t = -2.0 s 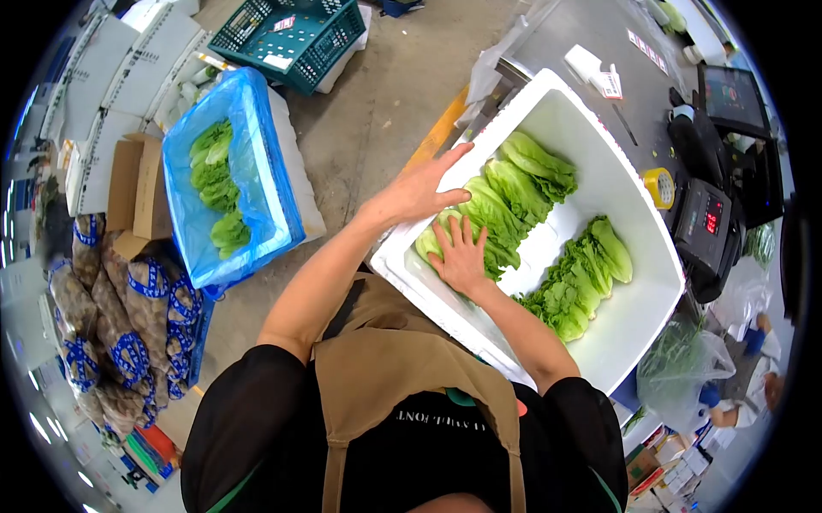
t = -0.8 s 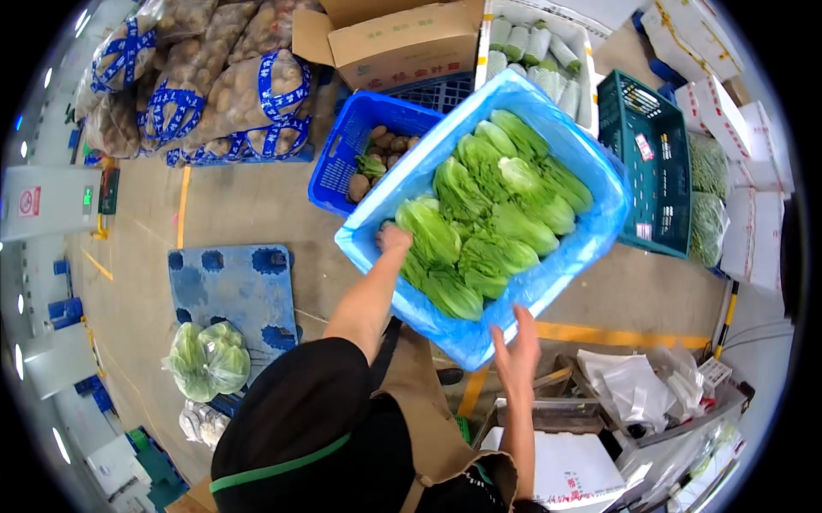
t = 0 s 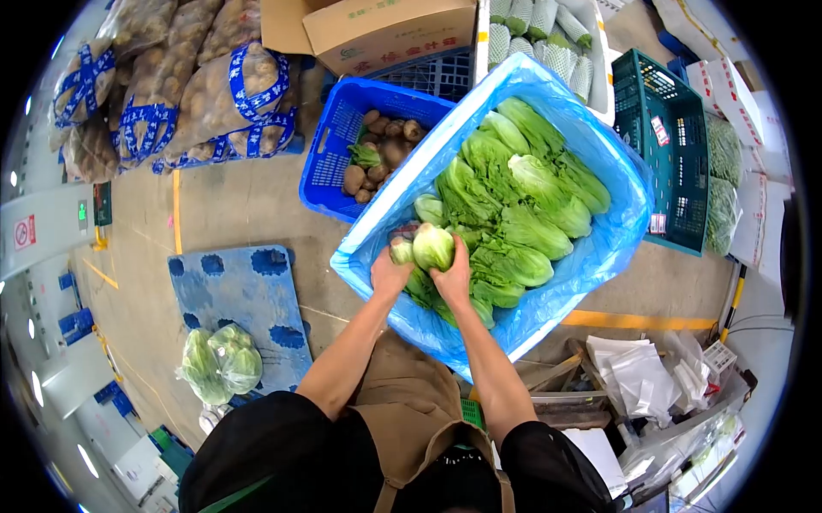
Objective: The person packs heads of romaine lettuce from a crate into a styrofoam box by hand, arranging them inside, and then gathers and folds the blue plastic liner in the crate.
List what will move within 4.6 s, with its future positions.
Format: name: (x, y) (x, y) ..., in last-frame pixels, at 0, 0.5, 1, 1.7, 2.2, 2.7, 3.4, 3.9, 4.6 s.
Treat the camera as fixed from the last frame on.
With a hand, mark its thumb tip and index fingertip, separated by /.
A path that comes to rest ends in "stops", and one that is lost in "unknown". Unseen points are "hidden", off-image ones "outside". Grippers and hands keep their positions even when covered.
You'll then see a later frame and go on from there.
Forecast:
small romaine lettuce head: (402, 253) (473, 288) outside outside outside outside outside (506, 491) (499, 468)
large romaine lettuce head: (433, 248) (533, 346) outside outside outside outside outside outside (529, 475)
left hand: (413, 264)/(394, 249) (473, 370)/(478, 351) outside outside outside outside outside outside (543, 488)/(549, 495)
right hand: (435, 268)/(456, 234) (499, 387)/(557, 389) outside outside outside outside outside outside (533, 486)/(523, 484)

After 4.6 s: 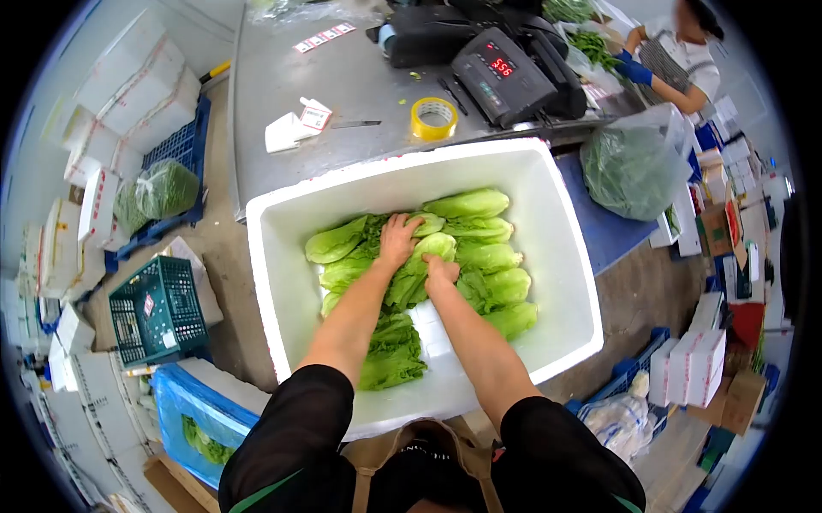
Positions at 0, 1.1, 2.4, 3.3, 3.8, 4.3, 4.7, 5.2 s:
romaine lettuce head: hidden (247, 455) (205, 487) (160, 509) (184, 433) (428, 299) (414, 304) (424, 305)
romaine lettuce head: hidden (217, 429) (204, 445) (165, 454) (287, 364) (457, 312) (445, 335) (447, 328)
left hand: (415, 240)/(421, 220) (231, 450)/(235, 450) (205, 486)/(208, 491) (138, 504)/(130, 488) (183, 425)/(172, 364) (458, 291)/(454, 260) (450, 303)/(451, 278) (426, 304)/(418, 275)
right hand: (425, 255)/(440, 260) (156, 404)/(155, 389) (190, 473)/(176, 461) (137, 481)/(123, 453) (282, 427)/(283, 375) (478, 305)/(478, 303) (454, 313)/(462, 326) (415, 366)/(418, 345)

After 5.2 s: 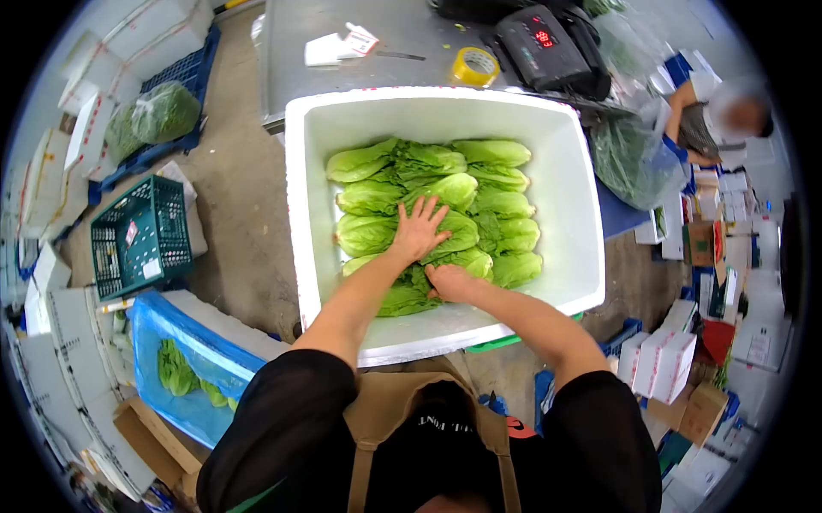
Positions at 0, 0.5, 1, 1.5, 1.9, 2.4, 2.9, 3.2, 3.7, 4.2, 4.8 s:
pale romaine lettuce head: hidden hidden (169, 403) (176, 391) (178, 394) (181, 387) (186, 387) (191, 388) (175, 415) (174, 384) (424, 157)
leafy romaine lettuce head: hidden hidden (154, 393) (164, 377) (163, 374) (164, 371) (170, 386) (176, 376) (148, 385) (131, 304) (514, 213)
left hand: (448, 233)/(443, 205) (447, 213)/(452, 187) (180, 383)/(185, 380) (179, 387)/(184, 391) (179, 389)/(186, 394) (184, 390)/(188, 393) (189, 390)/(194, 396) (195, 393)/(198, 398) (184, 429)/(180, 431) (133, 422)/(129, 400) (415, 121)/(425, 97)
right hand: (431, 296)/(436, 275) (428, 275)/(440, 263) (171, 391)/(158, 382) (169, 388)/(160, 387) (171, 393)/(163, 388) (169, 394)/(162, 389) (179, 394)/(169, 397) (184, 383)/(173, 389) (149, 392)/(131, 377) (117, 323)/(117, 278) (549, 222)/(526, 205)

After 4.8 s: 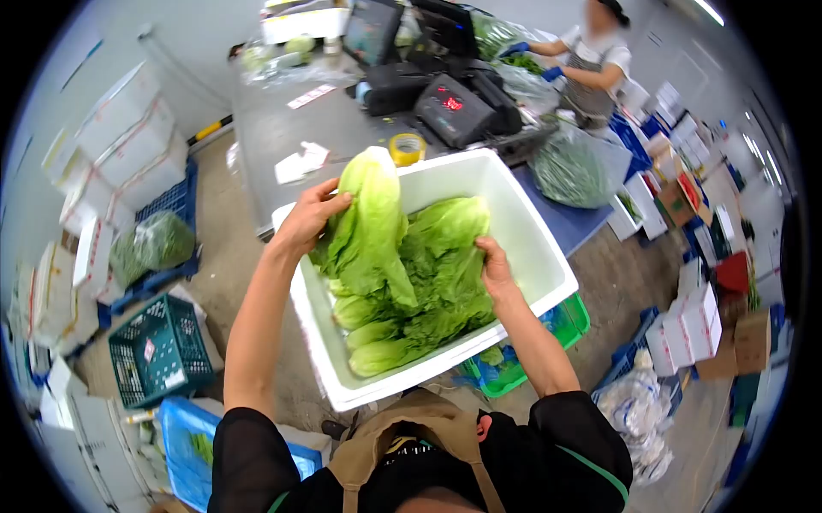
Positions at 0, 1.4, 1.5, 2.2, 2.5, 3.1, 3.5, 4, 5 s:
pale romaine lettuce head: (369, 224) (403, 286) stops
leafy romaine lettuce head: (450, 244) (456, 218) stops
bunch of three romaine heads: hidden hidden hidden (206, 446) (206, 446) (206, 446) (214, 442) (214, 447) (164, 489)
left hand: (348, 198)/(354, 183) (395, 210)/(400, 188) (300, 249)/(297, 226) (209, 461)/(207, 462) (199, 437)/(193, 433) (197, 452)/(188, 447) (200, 429)/(190, 434) (199, 436)/(196, 438) (167, 509)/(164, 504)
right hand: (475, 238)/(457, 234) (471, 219)/(478, 225) (473, 217)/(489, 214) (205, 475)/(208, 465) (213, 440)/(221, 439) (227, 441)/(236, 439) (229, 436)/(240, 438) (226, 440)/(232, 441) (178, 485)/(165, 457)

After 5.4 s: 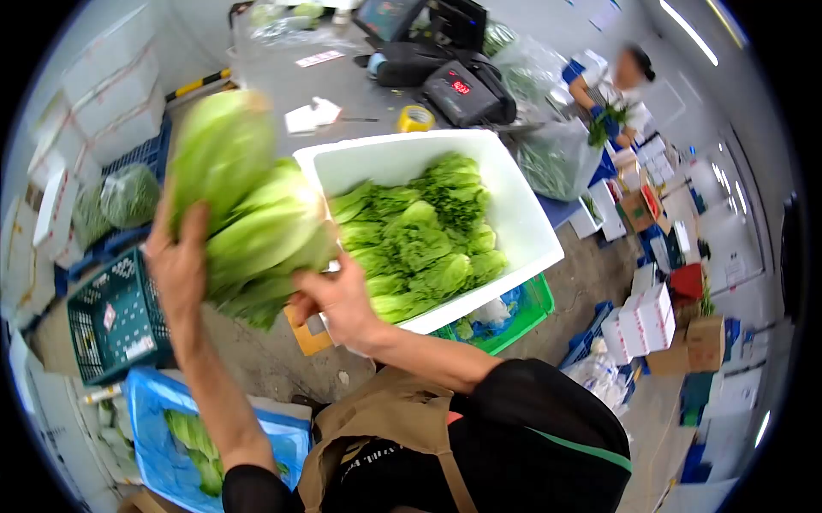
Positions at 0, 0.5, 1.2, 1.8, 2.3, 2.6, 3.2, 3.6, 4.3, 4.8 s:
bunch of three romaine heads: (250, 212) (503, 223) (486, 224) (464, 238) hidden hidden hidden hidden hidden hidden
left hand: (195, 212)/(182, 183) (506, 198)/(494, 192) (490, 213)/(482, 201) (480, 207)/(473, 201) (190, 401)/(184, 398) (217, 441)/(205, 442) (235, 433)/(208, 422) (233, 443)/(208, 433) (231, 438)/(208, 428) (230, 458)/(209, 451)
right hand: (297, 279)/(304, 250) (517, 242)/(512, 247) (496, 201)/(500, 190) (472, 209)/(469, 206) (321, 206)/(314, 188) (244, 476)/(240, 477) (280, 442)/(278, 419) (284, 448)/(278, 431) (271, 453)/(271, 439) (272, 465)/(261, 445)

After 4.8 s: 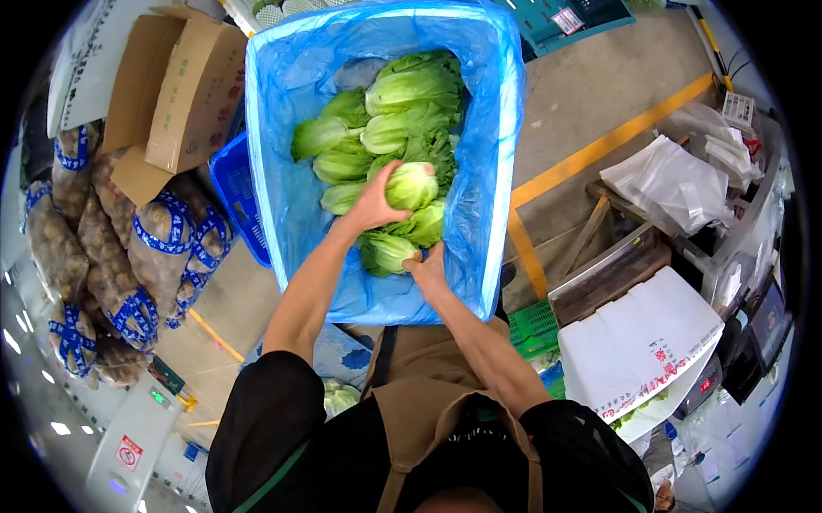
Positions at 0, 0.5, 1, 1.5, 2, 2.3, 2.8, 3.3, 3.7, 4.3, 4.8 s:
bunch of romaine heads: (406, 218) (391, 221) (391, 218) (382, 222) (388, 231) (359, 226) (697, 433) (671, 409) (661, 358) (666, 379) (661, 361)
left hand: (409, 213)/(397, 162) (384, 221)/(357, 177) (392, 208)/(367, 165) (377, 194)/(364, 163) (366, 221)/(358, 194) (330, 233)/(336, 208) (670, 426)/(691, 382) (672, 400)/(673, 378) (656, 348)/(646, 333) (670, 340)/(661, 329) (665, 352)/(659, 339)
right hand: (405, 260)/(427, 234) (387, 260)/(411, 243) (379, 268)/(397, 247) (404, 205)/(436, 180) (386, 224)/(411, 191) (348, 257)/(363, 209) (648, 486)/(693, 478) (671, 419)/(691, 399) (666, 368)/(680, 339) (664, 419)/(677, 400) (637, 365)/(649, 354)

